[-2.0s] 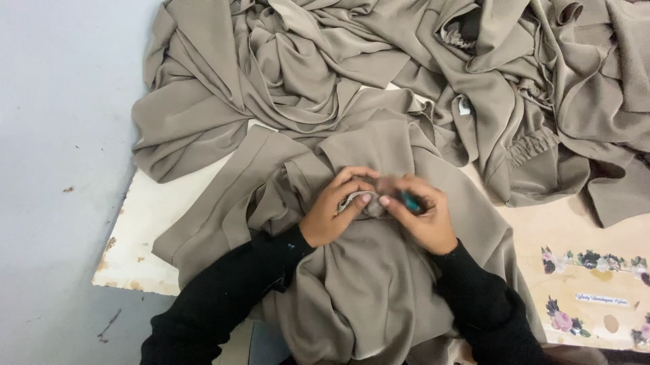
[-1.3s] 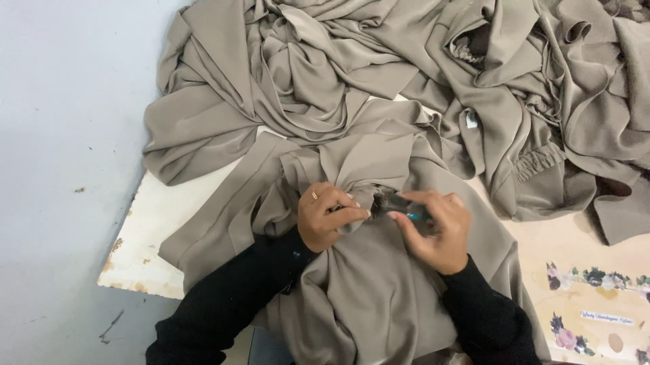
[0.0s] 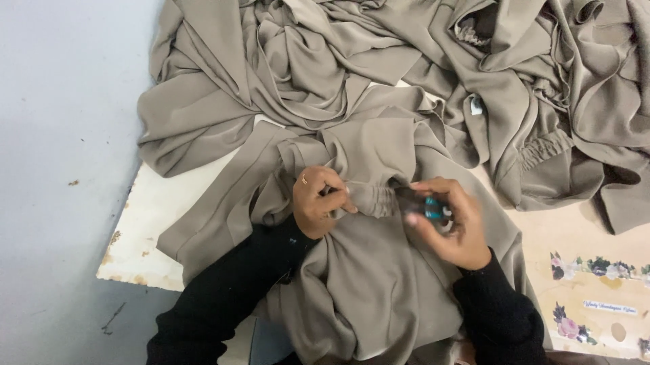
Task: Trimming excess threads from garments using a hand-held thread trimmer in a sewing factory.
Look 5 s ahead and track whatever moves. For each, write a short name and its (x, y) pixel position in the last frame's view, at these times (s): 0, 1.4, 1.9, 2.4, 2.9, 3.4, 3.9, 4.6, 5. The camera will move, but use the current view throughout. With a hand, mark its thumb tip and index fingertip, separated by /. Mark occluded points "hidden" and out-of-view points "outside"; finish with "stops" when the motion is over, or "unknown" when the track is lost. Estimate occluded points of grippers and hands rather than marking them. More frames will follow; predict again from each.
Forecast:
teal-handled thread snips: (425, 207) (429, 211) (412, 203) (399, 220) (424, 199) (415, 197) (412, 198) (435, 222) (425, 226)
left hand: (362, 195)/(346, 208) (374, 206)/(352, 221) (374, 210)/(347, 215) (370, 192)/(365, 199) (390, 200)/(396, 194) (373, 186)/(377, 183) (376, 191)/(379, 195) (366, 178)/(371, 175) (371, 180)/(376, 181)
right hand: (406, 215)/(412, 183) (406, 206)/(401, 211) (395, 206)/(400, 190) (391, 211)/(401, 184) (398, 190)/(409, 178) (399, 202)/(402, 186) (397, 202)/(400, 189) (402, 197)/(402, 193) (401, 195)/(399, 195)

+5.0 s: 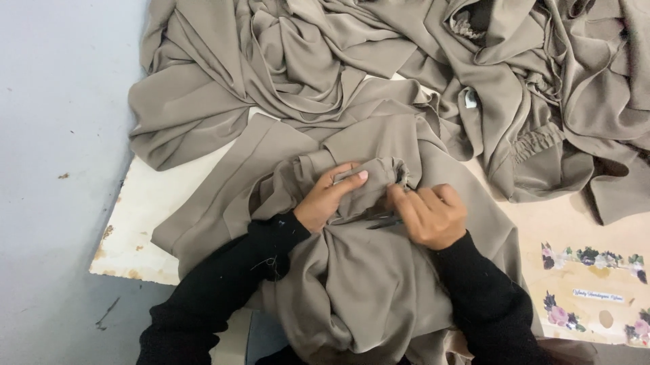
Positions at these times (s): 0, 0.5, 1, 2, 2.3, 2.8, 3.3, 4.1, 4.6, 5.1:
teal-handled thread snips: (420, 217) (407, 222) (417, 191) (416, 184) (451, 176) (447, 181) (427, 185) (394, 187) (389, 185) (418, 181)
left hand: (367, 173)/(372, 173) (370, 177)/(369, 167) (366, 173)/(369, 160) (365, 160)/(369, 152) (332, 150)/(332, 142) (335, 144)/(315, 127) (369, 184)/(368, 178) (361, 177)/(363, 190) (369, 185)/(370, 195) (374, 179)/(375, 181)
right hand: (397, 187)/(395, 187) (394, 197)/(392, 190) (406, 192)/(411, 179) (406, 185)/(410, 162) (424, 180)/(429, 156) (412, 178)/(422, 162) (391, 182)/(402, 169) (394, 192)/(402, 180) (396, 188)/(404, 181) (392, 184)/(406, 160)

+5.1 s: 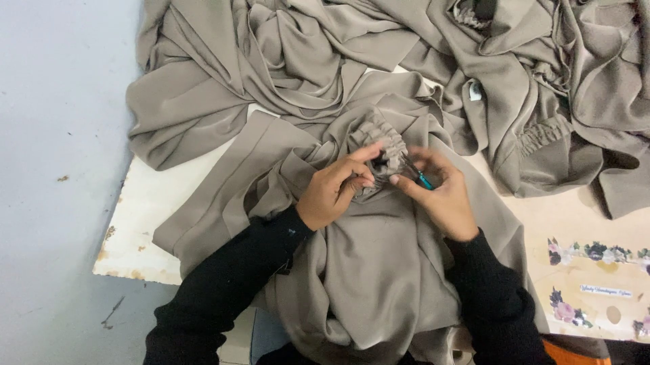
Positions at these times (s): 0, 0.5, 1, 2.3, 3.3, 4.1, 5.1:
teal-handled thread snips: (418, 176) (433, 154) (434, 190) (413, 189) (408, 193) (399, 184) (396, 187)
left hand: (372, 176)/(373, 178) (393, 222)/(397, 197) (358, 167)/(364, 152) (363, 168)/(361, 164) (359, 168)/(352, 150) (363, 177)/(357, 158) (370, 182)/(368, 169)
right hand: (391, 180)/(406, 155) (416, 150)/(424, 174) (403, 177)/(432, 153) (397, 187)/(413, 171) (397, 193)/(409, 178) (400, 187)/(402, 175) (398, 188)/(400, 178)

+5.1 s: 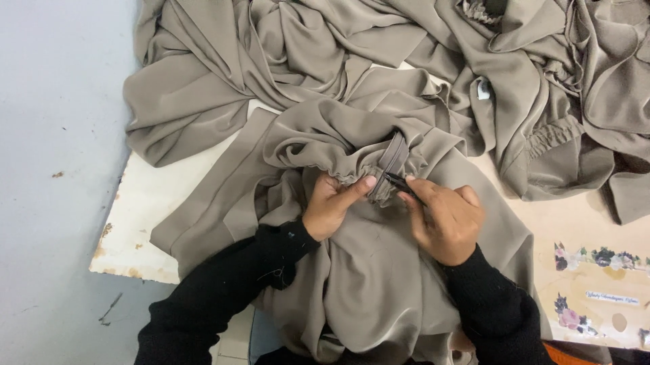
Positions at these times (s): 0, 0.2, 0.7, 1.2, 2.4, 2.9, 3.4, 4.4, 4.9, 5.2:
teal-handled thread snips: (404, 187) (404, 185) (402, 188) (407, 190) (430, 240) (405, 191) (413, 196) (443, 206) (400, 218) (409, 187)
left hand: (376, 181)/(374, 167) (374, 181)/(373, 167) (376, 183)/(376, 187) (380, 191)/(376, 169) (379, 190)/(368, 159) (382, 194)/(379, 162) (385, 198)/(382, 164) (384, 187)/(383, 165) (359, 165)/(360, 154) (362, 166)/(362, 155)
right hand: (406, 187)/(408, 177) (409, 188)/(409, 178) (405, 191)/(407, 179) (404, 191)/(409, 179) (398, 255)/(402, 251) (396, 192)/(405, 182) (400, 196)/(411, 188) (408, 200)/(428, 180) (370, 227)/(380, 202) (401, 189)/(411, 177)

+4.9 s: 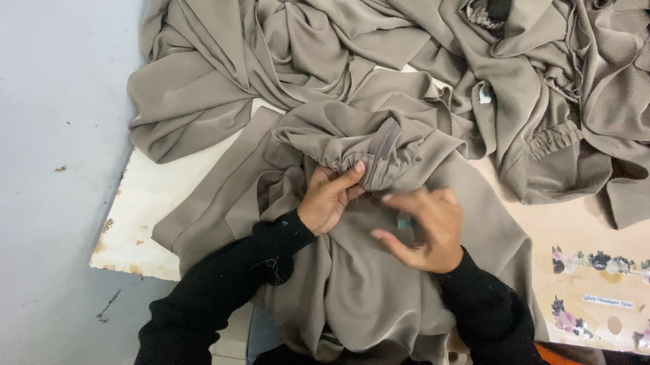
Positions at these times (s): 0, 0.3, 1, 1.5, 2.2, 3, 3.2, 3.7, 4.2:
teal-handled thread snips: (403, 218) (412, 188) (406, 188) (412, 235) (397, 194) (398, 194) (400, 193) (395, 198) (386, 198)
left hand: (362, 166)/(364, 155) (365, 167)/(365, 156) (371, 173)/(369, 154) (391, 178)/(383, 192) (379, 180)/(369, 150) (381, 180)/(366, 149) (380, 183)/(372, 158) (374, 173)/(370, 160) (376, 171)/(367, 153)
right hand: (373, 227)/(384, 202) (404, 190)/(415, 178) (405, 191)/(408, 184) (402, 232)/(393, 212) (400, 195)/(405, 186) (405, 194)/(409, 185) (403, 194)/(408, 185) (404, 198)/(407, 190) (402, 197)/(398, 195)

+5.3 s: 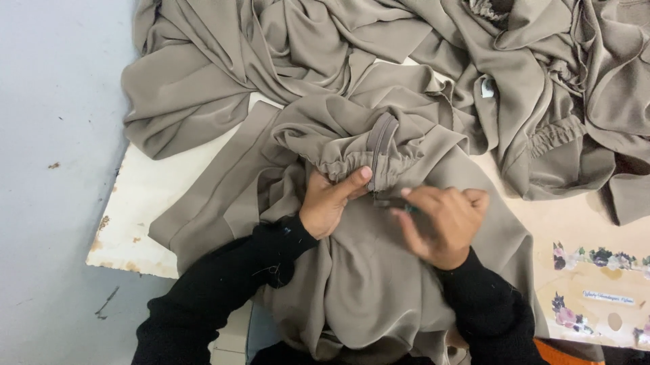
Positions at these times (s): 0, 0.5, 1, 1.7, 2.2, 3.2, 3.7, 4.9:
teal-handled thread snips: (399, 205) (390, 195) (400, 193) (392, 195) (404, 192) (408, 191) (407, 189) (465, 168)
taupe garment with elastic cuffs: (355, 223) (356, 224) (356, 224) (357, 225) (356, 225) (358, 225) (358, 226) (365, 235)
left hand: (373, 168)/(365, 145) (375, 168)/(369, 148) (370, 166)/(367, 152) (373, 165)/(372, 158) (370, 167)/(370, 151) (378, 171)/(371, 149) (377, 172)/(371, 149) (377, 167)/(389, 162)
right hand: (396, 208)/(403, 187) (395, 193)/(398, 184) (400, 193)/(403, 184) (397, 193)/(398, 185) (403, 192)/(410, 181) (407, 191)/(411, 179) (409, 187)/(412, 181) (436, 159)/(453, 130)

